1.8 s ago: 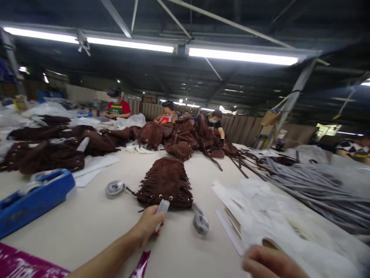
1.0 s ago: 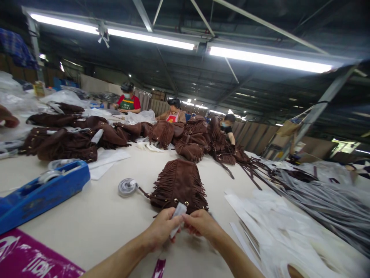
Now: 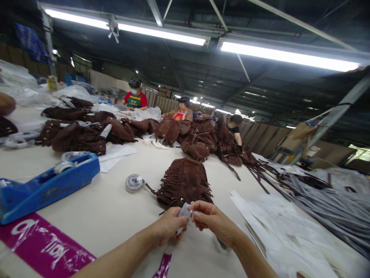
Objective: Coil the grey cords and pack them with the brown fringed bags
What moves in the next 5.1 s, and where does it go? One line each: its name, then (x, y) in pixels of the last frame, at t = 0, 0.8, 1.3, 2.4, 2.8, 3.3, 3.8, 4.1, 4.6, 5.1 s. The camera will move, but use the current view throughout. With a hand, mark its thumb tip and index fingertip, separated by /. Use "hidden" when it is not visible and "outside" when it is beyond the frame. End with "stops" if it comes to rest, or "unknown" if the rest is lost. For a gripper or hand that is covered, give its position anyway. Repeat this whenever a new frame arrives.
white tissue wrap: (183, 215) (182, 214) (183, 214) (185, 214) (188, 214) (188, 215) (187, 215) (185, 215) (187, 217) (186, 223)
left hand: (195, 217)/(190, 220) (195, 221)/(189, 219) (195, 222)/(190, 218) (194, 218)/(189, 220) (199, 216)/(194, 219) (199, 223)/(194, 220) (193, 208)/(190, 216) (192, 209)/(188, 214) (193, 209)/(189, 219) (196, 213)/(196, 218)
right hand: (192, 214)/(188, 212) (188, 209)/(188, 214) (191, 206)/(189, 209) (204, 201)/(195, 195) (202, 225)/(195, 212) (199, 228)/(196, 210) (197, 231)/(194, 216) (201, 244)/(192, 222) (207, 226)/(199, 224) (189, 214)/(187, 212)

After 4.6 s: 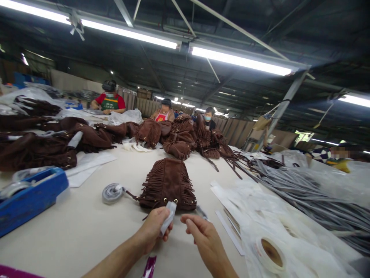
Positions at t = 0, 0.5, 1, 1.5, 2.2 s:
white tissue wrap: (168, 217) (168, 223) (175, 226) (174, 228) (168, 230)
left hand: (173, 208)/(171, 219) (176, 211)/(177, 215) (166, 220)/(170, 224) (164, 219)/(165, 221) (165, 221)/(165, 223)
right hand: (186, 221)/(180, 221) (170, 214)/(169, 212) (173, 214)/(172, 210) (174, 216)/(175, 211) (170, 216)/(174, 210)

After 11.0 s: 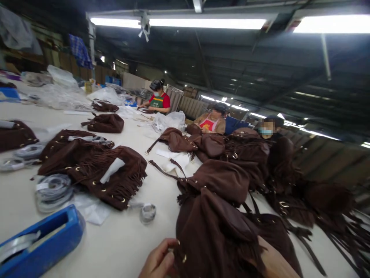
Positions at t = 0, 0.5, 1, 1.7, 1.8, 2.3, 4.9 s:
brown fringed bag: (217, 236) (214, 243) outside outside outside outside outside
left hand: (176, 254)/(183, 248) outside/(175, 233) unknown
right hand: (249, 260)/(238, 245) outside unknown

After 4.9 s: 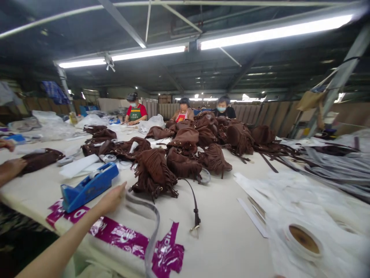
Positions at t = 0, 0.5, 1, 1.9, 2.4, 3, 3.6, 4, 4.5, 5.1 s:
long grey cord: (154, 230) outside (208, 265) (206, 208) (249, 255) (203, 234) (195, 207) (197, 207) (192, 204) (193, 206)
left hand: (120, 196)/(129, 186) outside (173, 220)/(177, 230) (185, 217)/(192, 214) unknown

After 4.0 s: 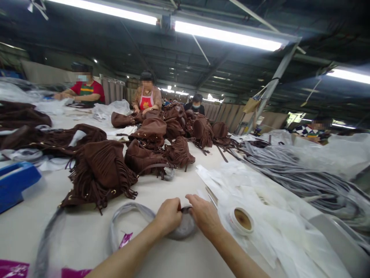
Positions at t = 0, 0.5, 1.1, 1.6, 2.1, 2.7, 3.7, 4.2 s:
long grey cord: (151, 214) (149, 213) (149, 215) (149, 212) (146, 212) (146, 208) (147, 208) (149, 206)
left hand: (177, 213)/(181, 213) (180, 213)/(184, 214) (184, 232)/(184, 234) (185, 234)/(184, 238) (179, 226)/(177, 230) (177, 219)/(183, 213) (179, 225)/(188, 216) (183, 223)/(190, 217)
right hand: (193, 206)/(187, 202) (186, 200)/(185, 216) (196, 210)/(198, 208) (186, 203)/(188, 202) (191, 213)/(185, 215) (188, 216)/(187, 223) (200, 221)/(197, 228) (196, 224)/(200, 233)

